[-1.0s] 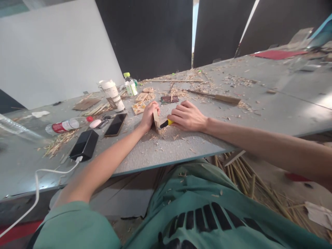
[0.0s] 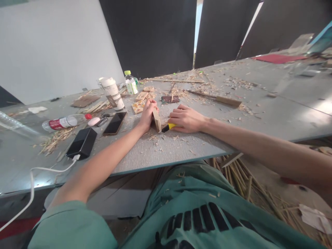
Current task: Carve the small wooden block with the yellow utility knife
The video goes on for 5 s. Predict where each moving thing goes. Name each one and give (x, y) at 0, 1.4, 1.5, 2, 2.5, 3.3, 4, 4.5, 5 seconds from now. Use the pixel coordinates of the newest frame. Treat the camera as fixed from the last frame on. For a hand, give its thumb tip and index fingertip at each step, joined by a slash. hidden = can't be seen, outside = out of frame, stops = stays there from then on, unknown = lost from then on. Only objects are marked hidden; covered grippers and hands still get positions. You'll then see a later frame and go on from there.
yellow utility knife: (171, 126) (175, 115) (175, 119) (172, 124) (181, 110) (174, 112) (171, 126) (187, 96) (172, 126)
left hand: (156, 102)/(155, 104) (158, 103)/(156, 106) (157, 102)/(155, 107) (158, 104)/(155, 108) stops
right hand: (171, 128)/(171, 124) (174, 118)/(175, 116) (173, 122)/(174, 120) (171, 127)/(173, 123) (177, 111)/(179, 110) (174, 111)/(176, 113) (170, 129)/(171, 126) (182, 101)/(183, 103) (171, 129)/(171, 126)

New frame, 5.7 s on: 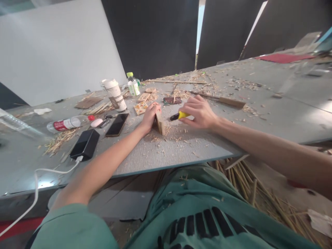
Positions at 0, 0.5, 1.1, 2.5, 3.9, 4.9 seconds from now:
yellow utility knife: (181, 115) (173, 126) (175, 128) (175, 127) (176, 128) (181, 121)
right hand: (179, 117)/(179, 115) (173, 128)/(173, 125) (173, 131)/(174, 127) (174, 131)/(175, 126) (174, 132)/(175, 128) (179, 116)/(184, 121)

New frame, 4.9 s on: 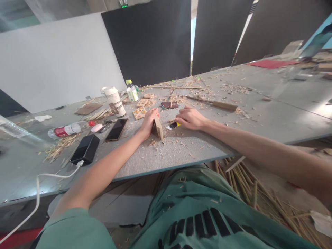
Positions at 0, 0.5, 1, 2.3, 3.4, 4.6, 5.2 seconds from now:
yellow utility knife: (178, 124) (173, 130) (172, 130) (178, 123) (183, 111) (175, 125) (175, 123)
right hand: (175, 120)/(181, 124) (170, 134)/(174, 132) (170, 134)/(174, 131) (176, 113)/(179, 119) (180, 109)/(183, 115) (175, 121)/(175, 124) (175, 124)/(179, 121)

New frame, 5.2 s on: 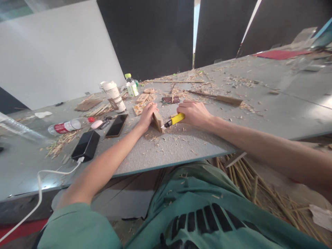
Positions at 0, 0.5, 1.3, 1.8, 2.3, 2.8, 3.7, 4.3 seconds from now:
yellow utility knife: (176, 119) (174, 120) (175, 123) (174, 119) (175, 116) (175, 122) (184, 105) (175, 124)
right hand: (176, 119)/(181, 117) (174, 121)/(176, 118) (174, 126)/(176, 120) (174, 122)/(179, 117) (174, 120)/(179, 115) (174, 125)/(177, 120) (181, 110)/(189, 106) (175, 127)/(177, 120)

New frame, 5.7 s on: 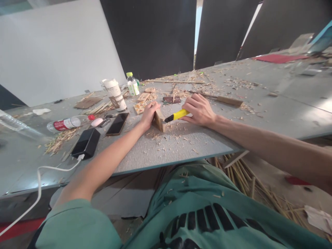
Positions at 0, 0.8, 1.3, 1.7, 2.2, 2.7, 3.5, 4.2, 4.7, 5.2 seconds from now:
yellow utility knife: (178, 115) (179, 115) (179, 115) (179, 115) (177, 123) (177, 121) (181, 117) (177, 123) (204, 82) (180, 119)
right hand: (179, 120)/(184, 113) (179, 121)/(184, 114) (181, 120)/(185, 114) (180, 119)/(185, 114) (178, 127)/(179, 120) (177, 124)/(182, 118) (181, 121)/(186, 116) (177, 127)/(180, 120) (198, 89)/(203, 92) (180, 123)/(185, 118)

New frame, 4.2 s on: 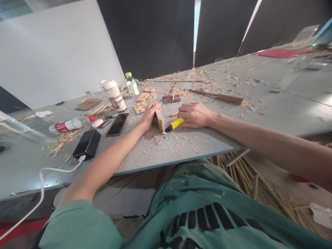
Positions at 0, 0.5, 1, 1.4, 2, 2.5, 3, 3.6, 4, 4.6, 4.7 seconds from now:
yellow utility knife: (176, 122) (203, 81) (179, 119) (174, 125) (177, 121) (175, 124) (175, 119) (175, 120) (175, 120) (179, 113) (177, 115)
right hand: (177, 127)/(179, 119) (197, 88)/(201, 91) (180, 122)/(185, 117) (175, 130)/(178, 122) (178, 124)/(182, 118) (176, 127)/(179, 120) (176, 123)/(181, 115) (176, 124)/(181, 116) (176, 124)/(180, 116) (179, 117)/(185, 110) (177, 119)/(183, 113)

